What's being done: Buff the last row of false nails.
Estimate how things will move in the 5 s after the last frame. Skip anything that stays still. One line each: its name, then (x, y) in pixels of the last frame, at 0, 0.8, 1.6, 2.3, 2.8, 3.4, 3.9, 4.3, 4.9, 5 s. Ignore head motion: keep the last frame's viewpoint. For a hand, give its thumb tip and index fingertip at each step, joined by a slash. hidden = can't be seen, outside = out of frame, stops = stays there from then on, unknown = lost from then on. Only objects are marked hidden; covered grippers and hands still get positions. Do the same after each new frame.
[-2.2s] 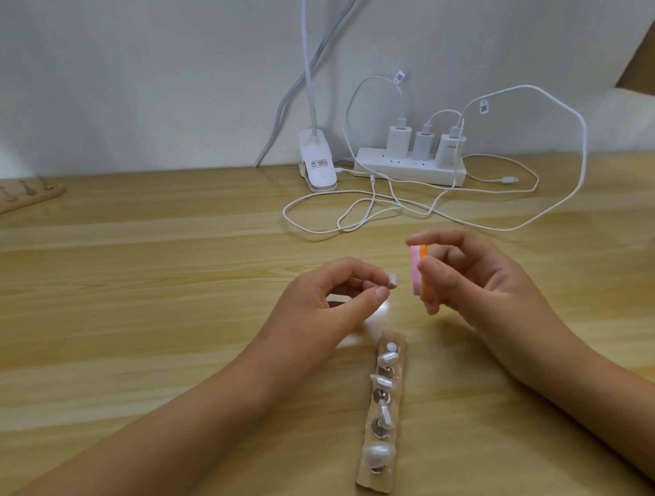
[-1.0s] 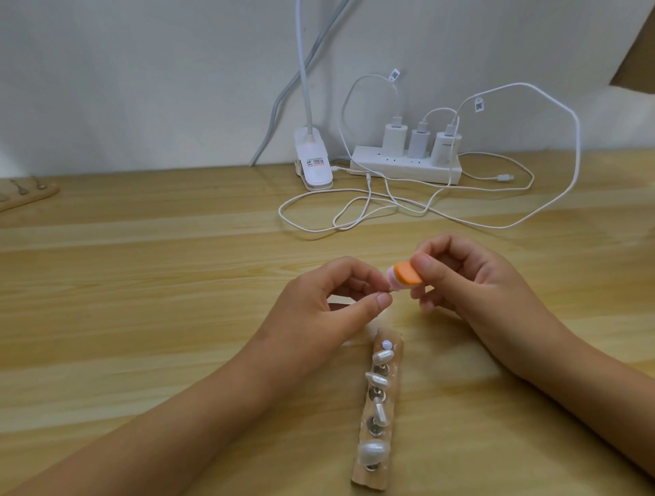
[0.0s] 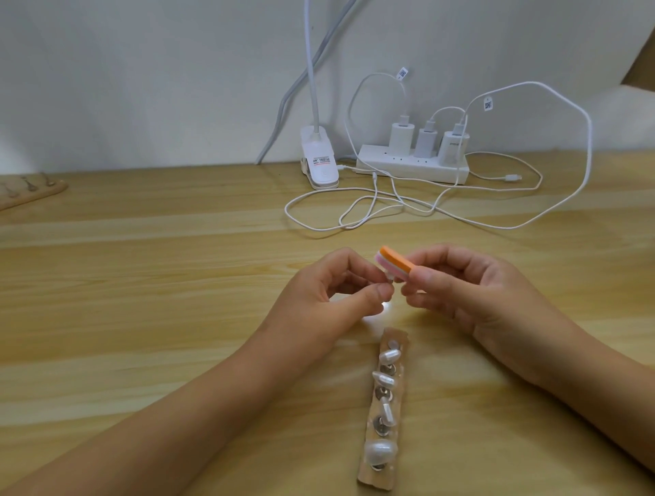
pink and orange nail buffer: (396, 264) (406, 272) (417, 256) (415, 264) (405, 272) (404, 271) (414, 262) (427, 258) (405, 271) (417, 261)
left hand: (396, 293)/(389, 292) (395, 294)/(389, 294) (392, 287)/(388, 283) (393, 291)/(393, 288) (392, 292)/(390, 287) (392, 291)/(391, 286) (392, 288)/(387, 282) (393, 287)/(390, 278) (393, 295)/(394, 293) (395, 294)/(393, 294)
right hand: (418, 283)/(399, 273) (395, 287)/(391, 251) (425, 277)/(412, 235) (413, 283)/(407, 238) (404, 283)/(394, 247) (401, 286)/(393, 246) (410, 271)/(402, 240) (424, 278)/(434, 232) (407, 285)/(397, 246) (415, 282)/(409, 239)

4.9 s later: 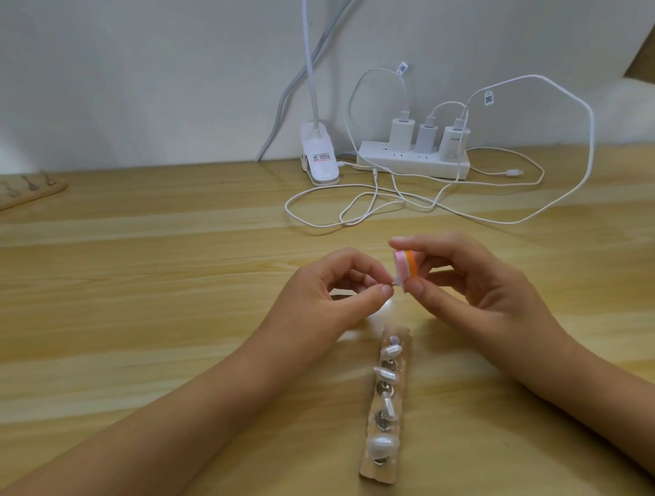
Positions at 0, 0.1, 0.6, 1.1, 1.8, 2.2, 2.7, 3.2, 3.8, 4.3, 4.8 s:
pink and orange nail buffer: (405, 266) (417, 256) (406, 267) (409, 261) (420, 259) (412, 269) (425, 259) (423, 260) (422, 252) (432, 245) (429, 246)
false nail on metal stand: (397, 280) (398, 277) (396, 277) (398, 278) (397, 277) (393, 276) (395, 274) (404, 316) (409, 322) (401, 298) (401, 298)
false nail on metal stand: (391, 352) (391, 352) (391, 352) (391, 352) (391, 352) (391, 352) (391, 352) (391, 352) (402, 345) (398, 318) (397, 309)
cardboard strip with false nails: (386, 404) (386, 404) (386, 404) (386, 404) (386, 404) (386, 404) (386, 404) (386, 404) (397, 396) (401, 361) (402, 362)
left hand: (393, 291)/(394, 288) (395, 290)/(393, 289) (390, 288)/(387, 289) (391, 288)/(395, 284) (389, 287)/(394, 282) (389, 287)/(393, 282) (391, 288)/(396, 280) (397, 325)/(403, 318) (404, 334)/(415, 326) (385, 323)/(403, 324) (405, 327)/(398, 320)
right hand: (407, 280)/(396, 241) (415, 277)/(409, 235) (409, 280)/(401, 241) (412, 279)/(392, 237) (420, 274)/(398, 242) (405, 277)/(392, 250) (414, 274)/(406, 235) (411, 273)/(403, 241) (414, 266)/(407, 232) (448, 251)/(419, 226) (440, 241)/(420, 233)

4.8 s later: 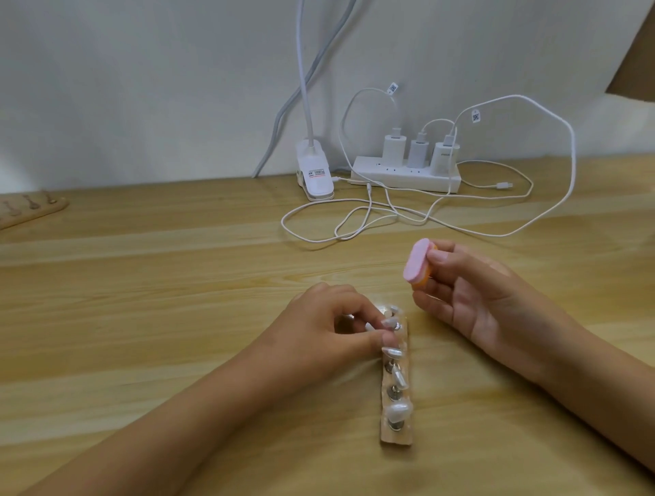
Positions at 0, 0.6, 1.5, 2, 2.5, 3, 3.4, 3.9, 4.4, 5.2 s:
pink and orange nail buffer: (420, 262) (405, 278) (387, 295) (390, 290) (392, 281) (395, 287) (394, 288) (395, 283) (406, 272) (402, 279)
false nail on metal stand: (390, 323) (379, 287) hidden hidden (380, 285) (381, 294) (379, 293) (387, 294) (389, 294) (383, 288)
left hand: (399, 341)/(392, 335) (373, 298)/(379, 290) (384, 301)/(378, 312) (385, 308)/(385, 311) (382, 300)/(384, 294) (383, 303)/(378, 308) (386, 303)/(377, 307) (388, 304)/(379, 299) (383, 306)/(377, 306) (378, 303)/(384, 299)
right hand: (430, 256)/(411, 249) (407, 289)/(390, 263) (391, 301)/(374, 277) (391, 298)/(377, 274) (399, 290)/(386, 268) (394, 295)/(382, 270) (390, 299)/(380, 274) (397, 293)/(394, 266) (412, 287)/(408, 253) (401, 291)/(389, 265)

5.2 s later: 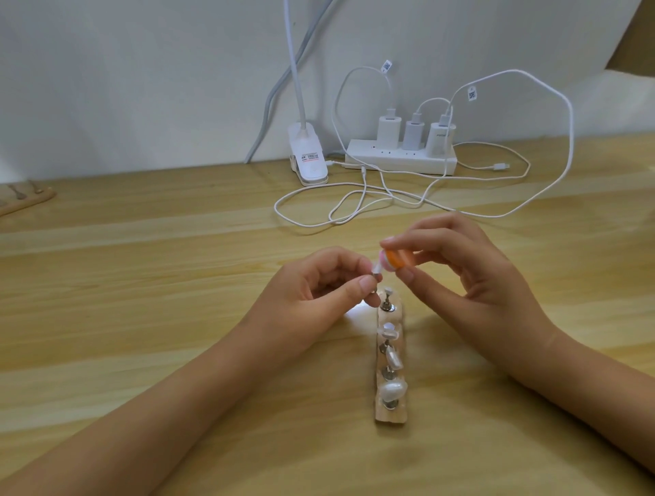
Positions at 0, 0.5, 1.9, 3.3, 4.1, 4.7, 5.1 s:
pink and orange nail buffer: (396, 260) (394, 264) (392, 273) (399, 267) (397, 280) (401, 270) (398, 278)
false nail on metal stand: (377, 269) (374, 267) hidden (383, 277) stops
left hand: (372, 284)/(378, 280) (369, 281)/(374, 281) (385, 287)/(389, 292) (379, 286)/(385, 284) (384, 292)/(385, 290) (382, 292)/(383, 290) (380, 288)/(382, 288)
right hand: (395, 272)/(383, 246) (397, 277)/(384, 250) (393, 279)/(379, 253) (411, 266)/(383, 261) (393, 283)/(381, 268) (390, 281)/(384, 263) (394, 285)/(387, 268)

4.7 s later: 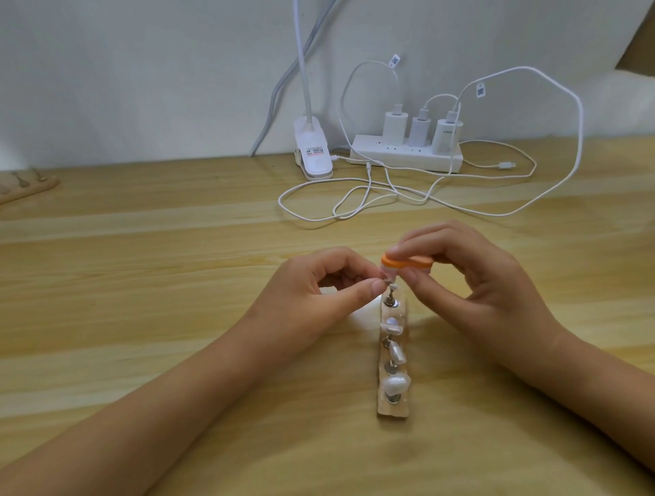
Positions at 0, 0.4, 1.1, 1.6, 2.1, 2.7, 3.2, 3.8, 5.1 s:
pink and orange nail buffer: (406, 265) (403, 273) (406, 266) (405, 266) (417, 259) (402, 264) (402, 254) (414, 248) (402, 254)
false nail on metal stand: (389, 278) (389, 277) (388, 274) (387, 275) (393, 276) (380, 270) (384, 263) (384, 262) (385, 270)
right hand: (395, 276)/(390, 258) (400, 280)/(392, 263) (401, 273)/(396, 255) (394, 278)/(402, 260) (401, 267)/(411, 252) (404, 273)/(392, 248) (399, 268)/(402, 236) (410, 262)/(403, 230) (403, 265)/(385, 239)

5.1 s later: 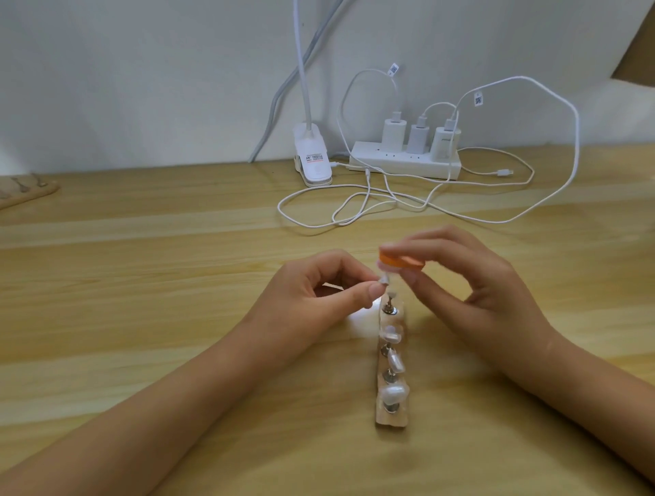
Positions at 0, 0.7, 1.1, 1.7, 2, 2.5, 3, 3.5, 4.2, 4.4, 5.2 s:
pink and orange nail buffer: (400, 262) (416, 239) (423, 246) (412, 263) (403, 263) (398, 274) (398, 268) (399, 266) stops
false nail on metal stand: (384, 278) (379, 264) (390, 277) (386, 279) (382, 279) (383, 283) (384, 287) (388, 287) (389, 277) (386, 275) (384, 270)
left hand: (388, 290)/(384, 293) (373, 277)/(384, 267) (380, 285)/(388, 278) (380, 289)/(381, 292) (376, 289)/(379, 290) (381, 291)/(380, 298) (379, 294)/(381, 300) (385, 291)/(389, 300) (382, 289)/(389, 284) stops
right hand: (401, 272)/(383, 246) (433, 251)/(409, 219) (436, 234)/(423, 230) (413, 257)/(409, 235) (415, 257)/(409, 246) (409, 270)/(396, 254) (409, 264)/(393, 251) (411, 264)/(390, 253) (418, 258)/(397, 246) stops

